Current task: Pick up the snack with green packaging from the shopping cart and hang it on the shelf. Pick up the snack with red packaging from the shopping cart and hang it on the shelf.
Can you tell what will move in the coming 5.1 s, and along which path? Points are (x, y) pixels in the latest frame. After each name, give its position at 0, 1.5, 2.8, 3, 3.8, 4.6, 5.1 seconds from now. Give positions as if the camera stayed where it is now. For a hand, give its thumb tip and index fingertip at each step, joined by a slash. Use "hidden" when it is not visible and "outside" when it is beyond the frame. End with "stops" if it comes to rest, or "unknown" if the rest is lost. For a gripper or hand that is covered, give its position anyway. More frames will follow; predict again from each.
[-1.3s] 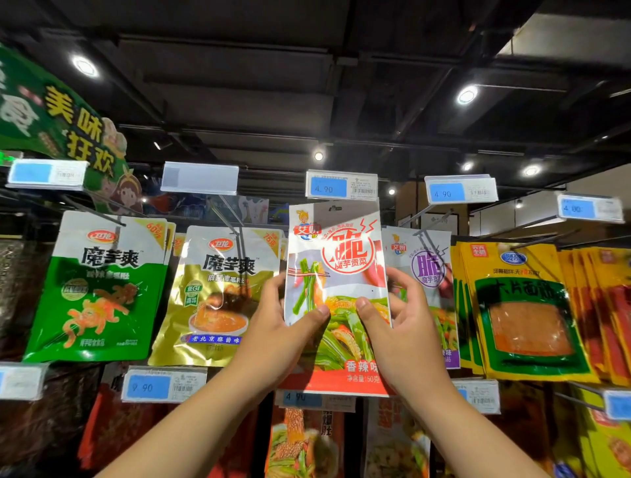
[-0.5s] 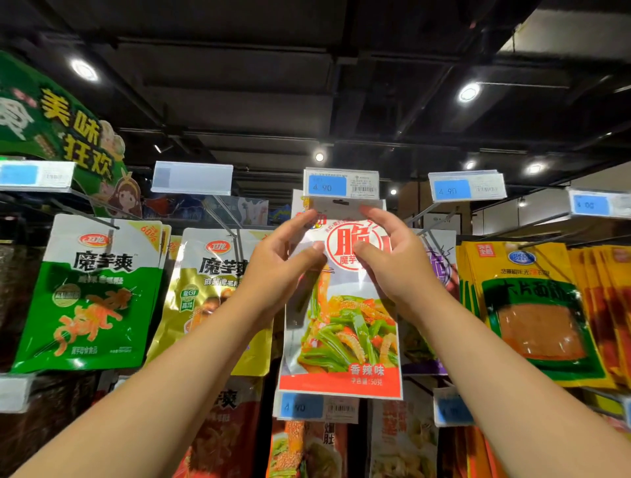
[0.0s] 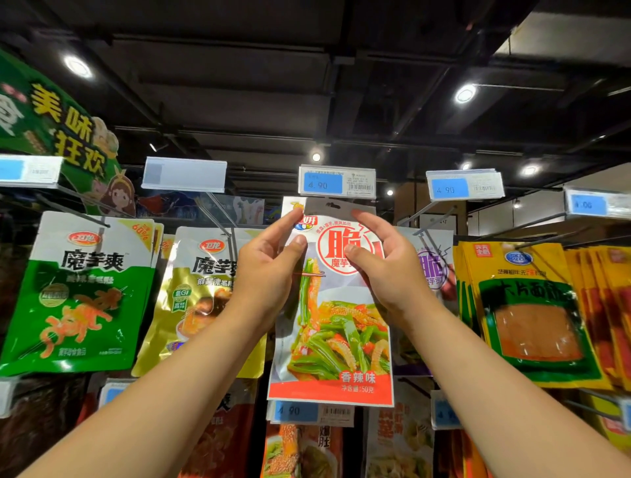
white snack packet with green vegetable picture: (333, 301) (315, 294) hidden hidden hidden hidden hidden
left hand: (301, 239)/(303, 212) (299, 337)/(295, 285) unknown
right hand: (347, 248)/(353, 216) (336, 348)/(339, 293) unknown

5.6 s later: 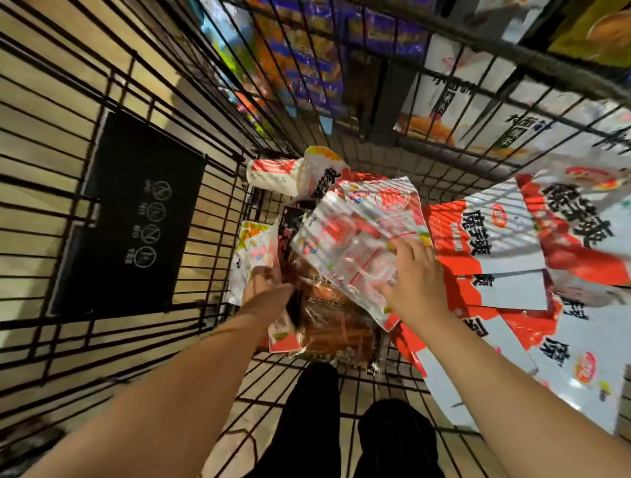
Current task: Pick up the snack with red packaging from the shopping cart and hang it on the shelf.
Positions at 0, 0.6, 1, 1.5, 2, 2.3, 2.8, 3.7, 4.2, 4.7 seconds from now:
white snack packet with green vegetable picture: (389, 209) (389, 209) (389, 209) (389, 209) (389, 209) (386, 237) (409, 234) (407, 234) (590, 274) hidden
white snack packet with green vegetable picture: (353, 258) (387, 208) (373, 223) (336, 248) (321, 236) (281, 232) (305, 240) (341, 191) (488, 93) hidden
white snack packet with green vegetable picture: (276, 291) (290, 242) (326, 205) (294, 285) (252, 248) (233, 232) (261, 242) hidden hidden hidden
left hand: (291, 286)/(279, 277) (280, 247)/(294, 236) (349, 204)/(385, 216) (332, 232)/(338, 229) (316, 253)/(309, 233) (282, 247)/(285, 239) (310, 249)/(306, 241) (384, 224)/(392, 222) outside/(544, 173) unknown
right hand: (374, 285)/(394, 245) (421, 255)/(415, 245) (371, 285)/(372, 255) (378, 267)/(394, 241) (373, 264)/(369, 263) (396, 258)/(427, 242) (415, 255)/(421, 248) (469, 264)/(499, 220) outside unknown

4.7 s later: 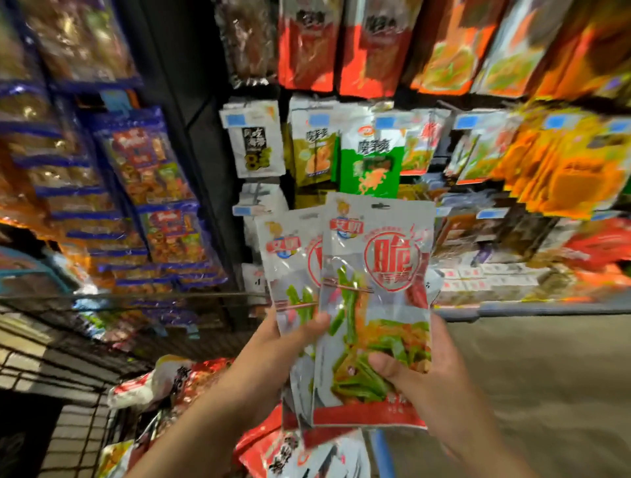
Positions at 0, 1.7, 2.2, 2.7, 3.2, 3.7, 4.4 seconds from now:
white snack packet with green vegetable picture: (375, 310) outside outside outside outside outside outside
white snack packet with green vegetable picture: (298, 315) outside outside outside outside outside outside
left hand: (338, 320)/(337, 297) outside unknown
right hand: (380, 362)/(403, 307) outside outside outside outside outside outside

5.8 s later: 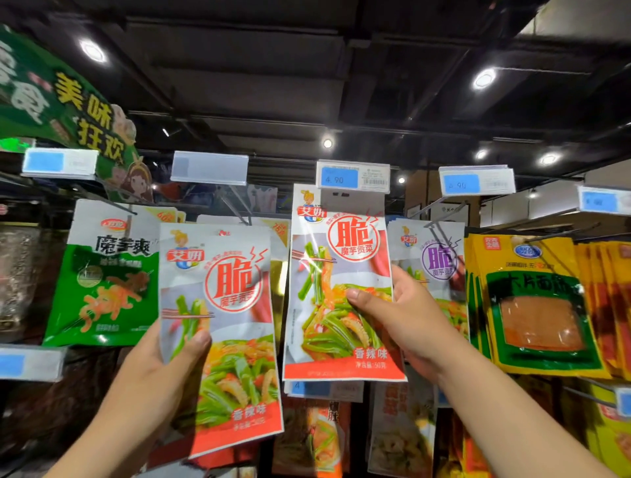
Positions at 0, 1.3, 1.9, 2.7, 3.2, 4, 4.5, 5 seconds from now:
white snack packet with green vegetable picture: (219, 340) (218, 317) (273, 317) (341, 295) (341, 298) (330, 286) (321, 281) (321, 281)
left hand: (198, 331)/(194, 300) (192, 302)/(197, 278) (250, 304)/(253, 277) (325, 275)/(332, 262) (325, 276)/(334, 264) (328, 289)/(305, 285) (301, 314)/(281, 288) outside
right hand: (348, 294)/(353, 269) (341, 295)/(351, 277) (339, 276)/(344, 272) (366, 273)/(368, 252) (368, 276)/(368, 255) (337, 306)/(354, 271) (366, 322)/(369, 293) outside/(314, 476)

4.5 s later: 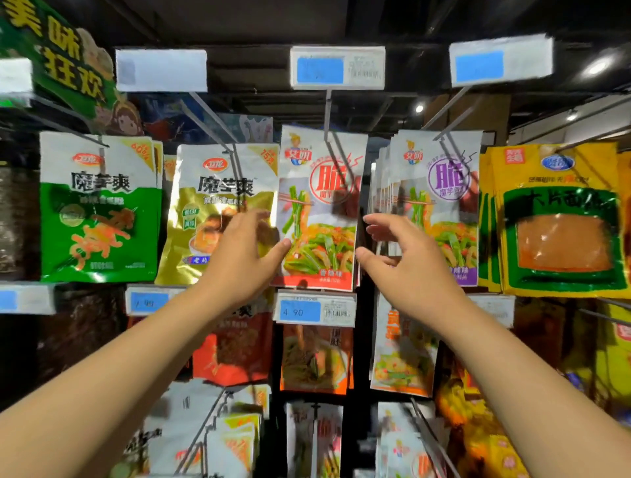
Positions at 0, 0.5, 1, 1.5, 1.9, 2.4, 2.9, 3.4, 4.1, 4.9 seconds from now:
left hand: (290, 242)/(268, 216) outside/(210, 404) unknown
right hand: (358, 245)/(362, 214) (314, 436)/(298, 392) unknown

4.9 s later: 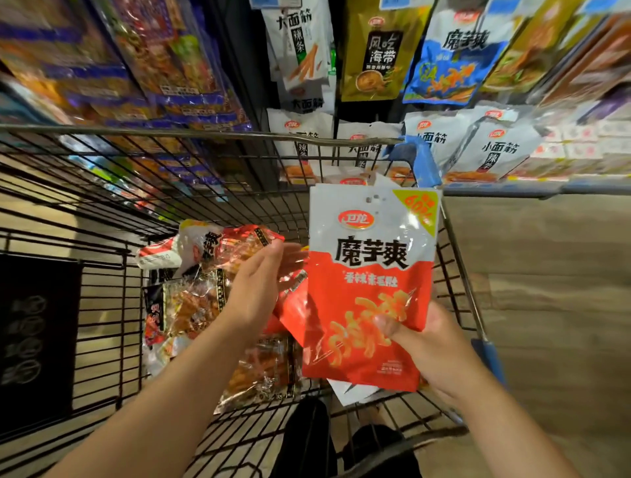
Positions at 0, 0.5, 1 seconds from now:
red and white konjac snack packet: (369, 286) (454, 268) (445, 274)
left hand: (285, 247)/(302, 254) (306, 352)/(345, 316) (302, 334)/(328, 305)
right hand: (373, 315)/(381, 289) (436, 323)/(444, 295) (434, 325)/(445, 300)

